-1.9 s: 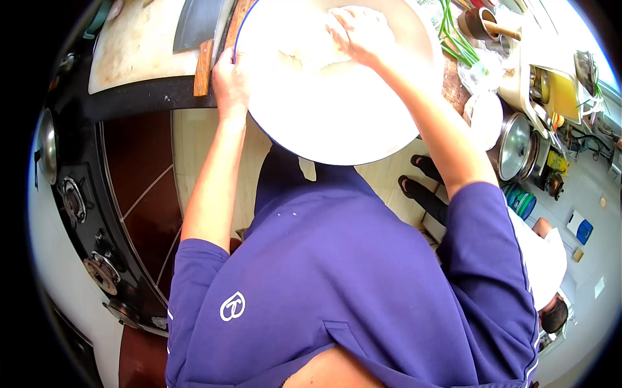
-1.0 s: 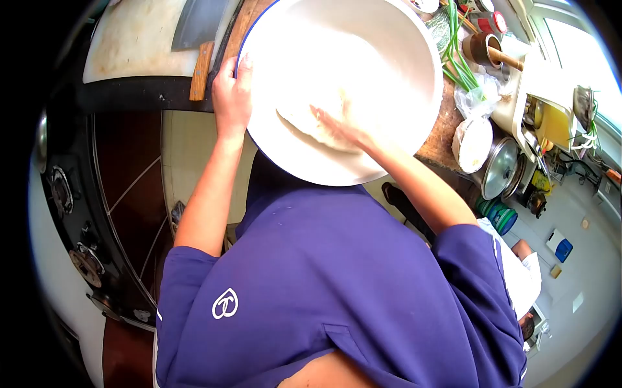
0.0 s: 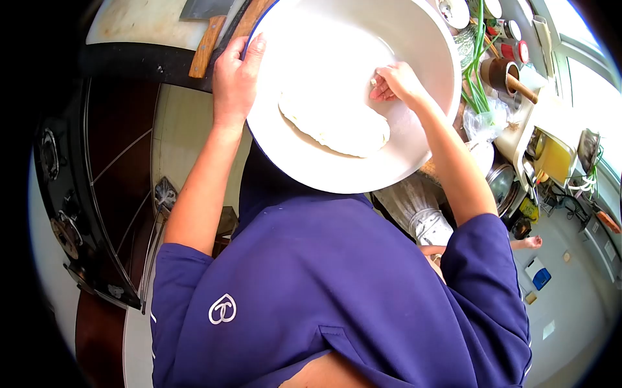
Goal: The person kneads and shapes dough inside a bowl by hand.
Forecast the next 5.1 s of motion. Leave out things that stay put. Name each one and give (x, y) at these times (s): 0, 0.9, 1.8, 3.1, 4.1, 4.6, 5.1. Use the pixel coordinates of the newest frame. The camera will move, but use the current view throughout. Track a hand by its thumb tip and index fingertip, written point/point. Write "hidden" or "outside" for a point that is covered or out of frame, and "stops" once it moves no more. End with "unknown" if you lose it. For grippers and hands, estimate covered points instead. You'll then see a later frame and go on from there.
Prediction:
lump of pale dough: (332, 123) (332, 123) (332, 123) (328, 110) (299, 89) (375, 65) (351, 95)
right hand: (377, 71)/(376, 84) (375, 80)/(371, 94) (380, 46)/(375, 56) (326, 125)/(345, 87) (285, 80)/(326, 53) (359, 82)/(376, 48) (354, 141)/(354, 115)

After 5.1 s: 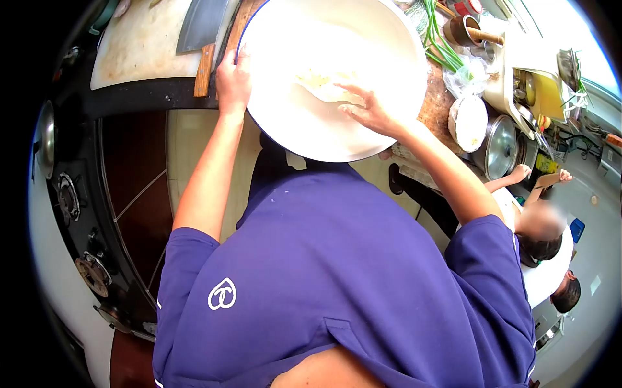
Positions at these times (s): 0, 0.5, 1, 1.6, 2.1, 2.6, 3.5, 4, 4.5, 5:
lump of pale dough: (332, 81) (322, 81) (332, 83) (323, 79) (328, 81) (342, 91) (323, 85) (331, 88) (355, 97) (360, 93)
left hand: (248, 44)/(248, 56) (246, 44)/(249, 53) (247, 47)/(241, 62) stops
right hand: (341, 111)/(335, 91) (341, 99)/(335, 100) (361, 98)/(363, 102) (340, 97)/(343, 100) (282, 79)/(278, 60) (350, 88)/(348, 86) (334, 95)/(337, 97) (320, 74)/(318, 61) (354, 103)/(344, 76) (372, 107)/(346, 67)

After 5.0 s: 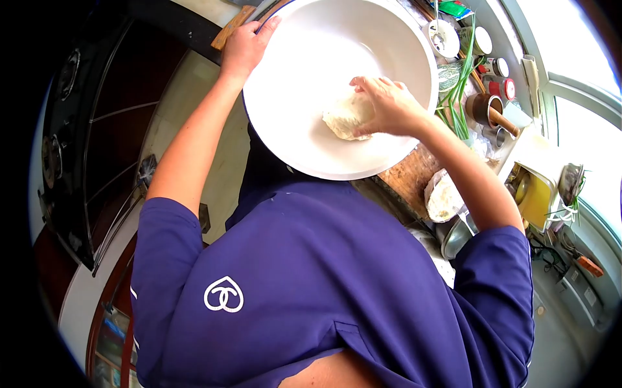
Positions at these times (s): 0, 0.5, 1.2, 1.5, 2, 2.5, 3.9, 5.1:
lump of pale dough: (352, 114) (342, 96) (343, 101) (347, 95) (341, 80) (338, 41) (315, 102) (304, 88)
right hand: (358, 133)/(354, 85) (333, 97)/(332, 69) (337, 122)/(341, 79) (325, 120)/(327, 78) (320, 83)/(329, 52) (312, 51)/(323, 17) (304, 124)/(317, 74) (278, 115)/(316, 76)

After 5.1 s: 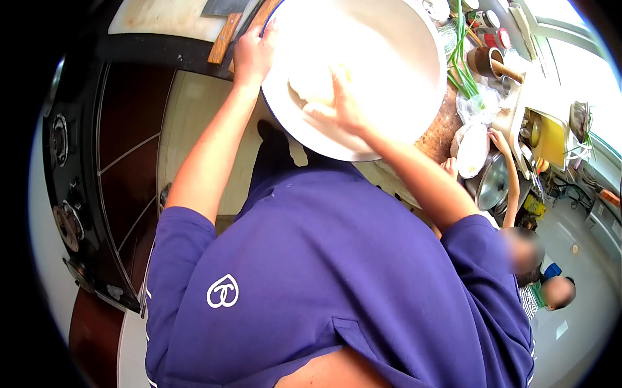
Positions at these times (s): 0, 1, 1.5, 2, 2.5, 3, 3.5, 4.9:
lump of pale dough: (323, 80) (360, 48) (345, 74) (338, 71) (326, 83) (321, 78) (318, 78) (312, 72)
right hand: (305, 112)/(330, 66) (342, 69)/(354, 31) (332, 75)/(346, 51) (352, 32)/(355, 46) (327, 92)/(325, 97) (326, 83)/(324, 89) (321, 112)/(326, 113) (316, 83)/(316, 81)

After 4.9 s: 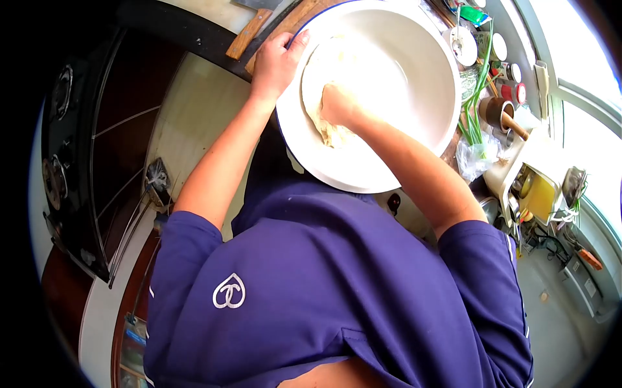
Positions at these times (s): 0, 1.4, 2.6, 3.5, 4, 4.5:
lump of pale dough: (328, 92) (324, 101) (328, 103) (328, 107) (328, 113) (321, 103)
right hand: (329, 106)/(329, 102) (340, 107)/(337, 107) (344, 94)/(357, 88) (339, 102)/(337, 101) (352, 122)/(347, 118) (327, 125)/(327, 126)

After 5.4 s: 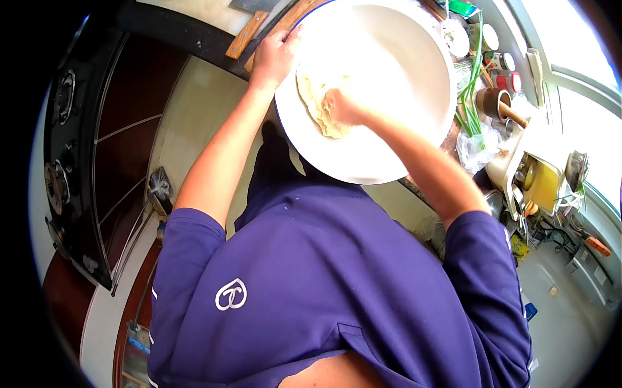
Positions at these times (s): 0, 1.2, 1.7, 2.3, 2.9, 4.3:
lump of pale dough: (325, 101) (350, 109) (341, 74) (344, 95) (354, 68) (349, 100)
right hand: (338, 107)/(336, 109) (337, 124)/(354, 90) (327, 41)/(346, 39) (330, 109)/(341, 77) (330, 63)/(353, 39) (327, 116)/(343, 82)

